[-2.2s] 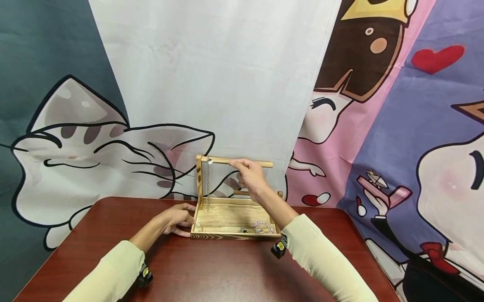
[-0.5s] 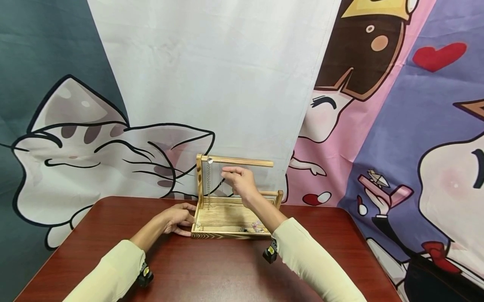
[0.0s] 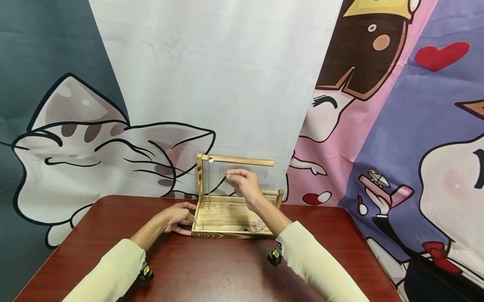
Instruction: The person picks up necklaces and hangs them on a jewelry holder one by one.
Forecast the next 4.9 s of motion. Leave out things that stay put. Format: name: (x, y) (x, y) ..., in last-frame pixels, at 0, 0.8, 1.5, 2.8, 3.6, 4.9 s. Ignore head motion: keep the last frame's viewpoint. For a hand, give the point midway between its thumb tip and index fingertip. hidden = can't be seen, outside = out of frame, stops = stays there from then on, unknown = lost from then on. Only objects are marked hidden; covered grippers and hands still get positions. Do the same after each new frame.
thin necklace with small pale pendant: (200, 225) (200, 225) (200, 225) (200, 225) (206, 224) (233, 214)
right hand: (225, 175) (225, 192) (211, 214) (191, 236) (200, 239) (227, 224)

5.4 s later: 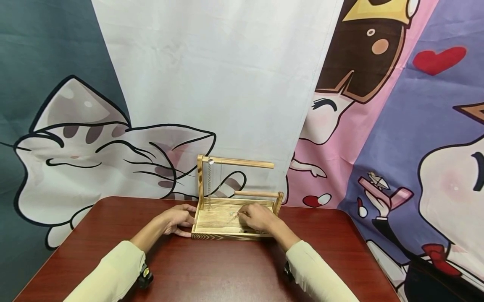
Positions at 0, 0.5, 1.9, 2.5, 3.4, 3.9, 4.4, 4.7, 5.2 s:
thin necklace with small pale pendant: (234, 215) (234, 215) (235, 217) (237, 218) (238, 217) (239, 215) (242, 214) (247, 213) (247, 209)
right hand: (238, 216) (240, 219) (239, 223) (239, 219) (241, 219) (250, 212) (252, 206) (252, 203) (255, 198)

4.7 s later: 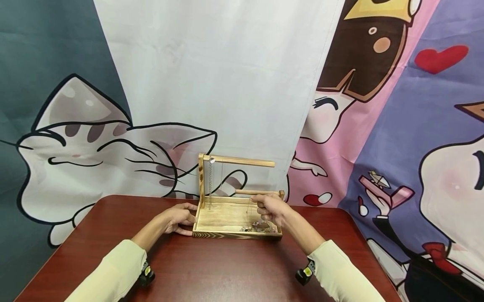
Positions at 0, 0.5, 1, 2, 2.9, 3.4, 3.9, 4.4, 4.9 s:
thin necklace with small pale pendant: (248, 211) (248, 207) (252, 199) (264, 182) (275, 173) (271, 174) (269, 174) (266, 174) (264, 175)
right hand: (253, 201) (256, 196) (259, 188) (267, 168) (280, 158) (275, 159) (273, 160) (266, 159) (264, 158)

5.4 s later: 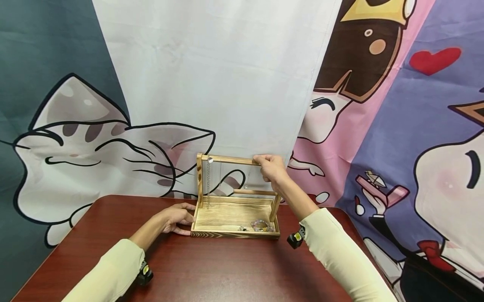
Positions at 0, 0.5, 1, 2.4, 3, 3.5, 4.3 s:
thin necklace with small pale pendant: (253, 177) (243, 178) (234, 180) stops
right hand: (252, 159) (243, 159) (234, 160) (234, 169) (235, 185) (233, 201) (242, 231)

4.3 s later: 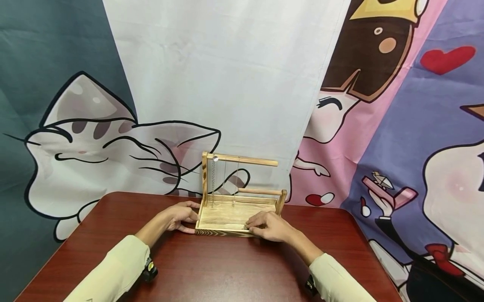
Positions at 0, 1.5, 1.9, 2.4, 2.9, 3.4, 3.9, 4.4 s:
silver necklace with dark charm and white tag: (247, 226) (239, 216) (239, 215) (238, 215) (239, 215) (241, 213) (245, 211) (250, 207)
right hand: (247, 230) (240, 217) (237, 219) (238, 221) (239, 214) (242, 209) (247, 203) (251, 194)

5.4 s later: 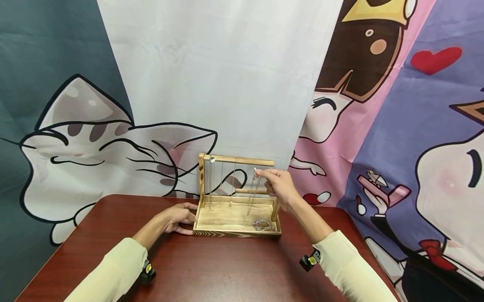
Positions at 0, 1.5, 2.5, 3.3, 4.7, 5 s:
silver necklace with dark charm and white tag: (253, 191) (270, 164) (277, 162) (267, 170) (245, 181) (245, 182)
right hand: (255, 175) (273, 144) (281, 141) (268, 148) (245, 163) (243, 166)

